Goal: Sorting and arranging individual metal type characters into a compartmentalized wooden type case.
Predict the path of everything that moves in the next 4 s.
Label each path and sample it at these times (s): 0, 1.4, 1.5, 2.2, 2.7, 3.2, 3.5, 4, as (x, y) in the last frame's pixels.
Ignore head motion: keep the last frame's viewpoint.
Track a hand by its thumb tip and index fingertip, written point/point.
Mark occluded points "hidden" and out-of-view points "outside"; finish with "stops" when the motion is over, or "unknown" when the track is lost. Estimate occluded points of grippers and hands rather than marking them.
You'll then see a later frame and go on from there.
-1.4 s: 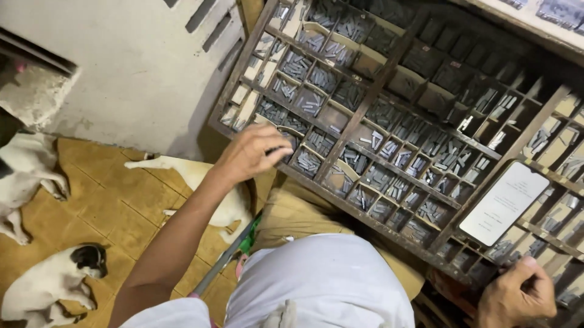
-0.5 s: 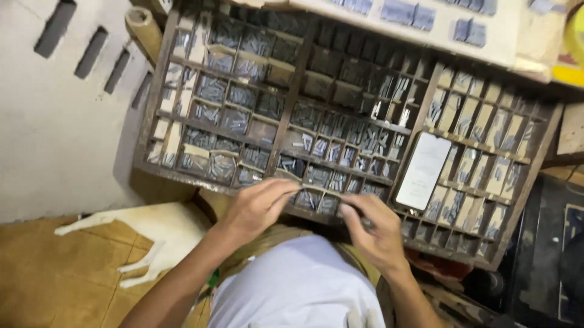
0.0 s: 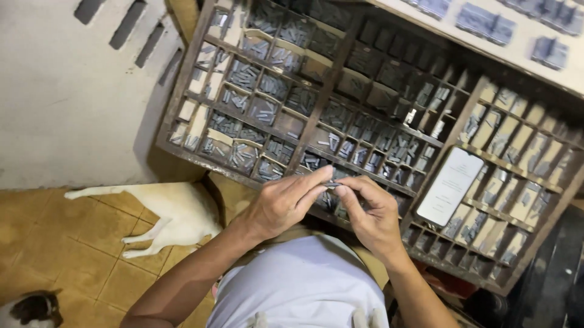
small stack of metal type: (330, 184) hidden hidden hidden (390, 222) hidden hidden hidden
thin gray metal type piece: hidden hidden hidden (386, 228) (416, 237) (395, 231) hidden hidden
left hand: (326, 184)/(334, 170) (237, 132)/(236, 124) (237, 131)/(238, 124) (355, 208)/(367, 204) (382, 222)/(397, 216) (393, 235)/(407, 232) (355, 220)/(369, 213) (265, 224)/(279, 217)
right hand: (337, 186)/(331, 182) (241, 23)/(242, 15) (244, 25)/(239, 18) (392, 227)/(393, 218) (426, 242)/(424, 236) (406, 236)/(402, 231) (372, 217)/(361, 216) (291, 171)/(290, 171)

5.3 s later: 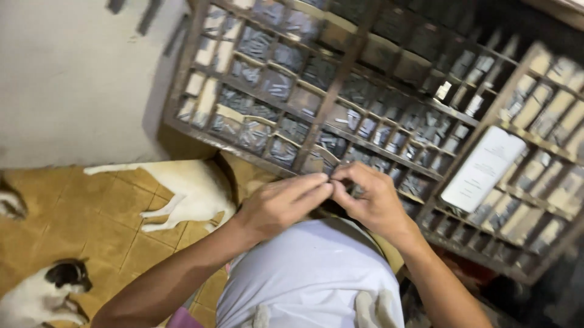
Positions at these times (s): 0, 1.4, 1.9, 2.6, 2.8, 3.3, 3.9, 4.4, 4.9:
small stack of metal type: hidden (352, 195) (274, 201) hidden hidden hidden hidden hidden hidden
left hand: (316, 193)/(330, 187) (346, 197)/(357, 189) (275, 202)/(284, 191) (277, 208)/(281, 209) (282, 208)/(287, 207) (283, 211)/(289, 206) (282, 211)/(291, 207) (279, 213)/(290, 210) (284, 207)/(296, 201)
right hand: (328, 183)/(329, 182) (359, 195)/(359, 188) (288, 146)/(284, 145) (278, 169)/(270, 160) (285, 166)/(276, 155) (288, 136)/(281, 137) (250, 124)/(257, 134) (255, 129)/(260, 144) (297, 136)/(292, 134)

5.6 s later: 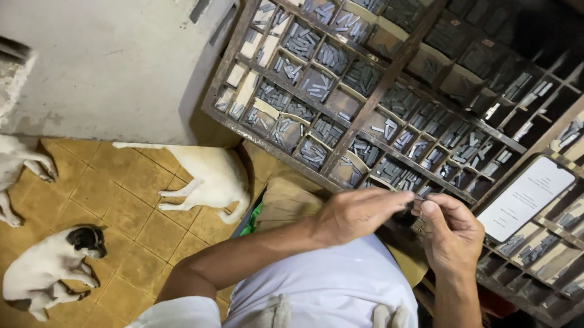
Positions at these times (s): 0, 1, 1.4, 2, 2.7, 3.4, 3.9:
small stack of metal type: (411, 201) hidden hidden (446, 210) (446, 214) (433, 221) (454, 218)
left hand: (396, 208)/(407, 193) (447, 230)/(461, 231) (421, 219)/(437, 222) (444, 212)/(458, 186) (448, 221)/(449, 193) (449, 212)/(445, 199) (451, 229)/(447, 208)
right hand: (426, 204)/(429, 197) (436, 222)/(429, 218) (525, 230)/(521, 211) (473, 223)/(477, 217) (443, 226)/(450, 217) (429, 223)/(452, 212) (435, 222)/(472, 213)

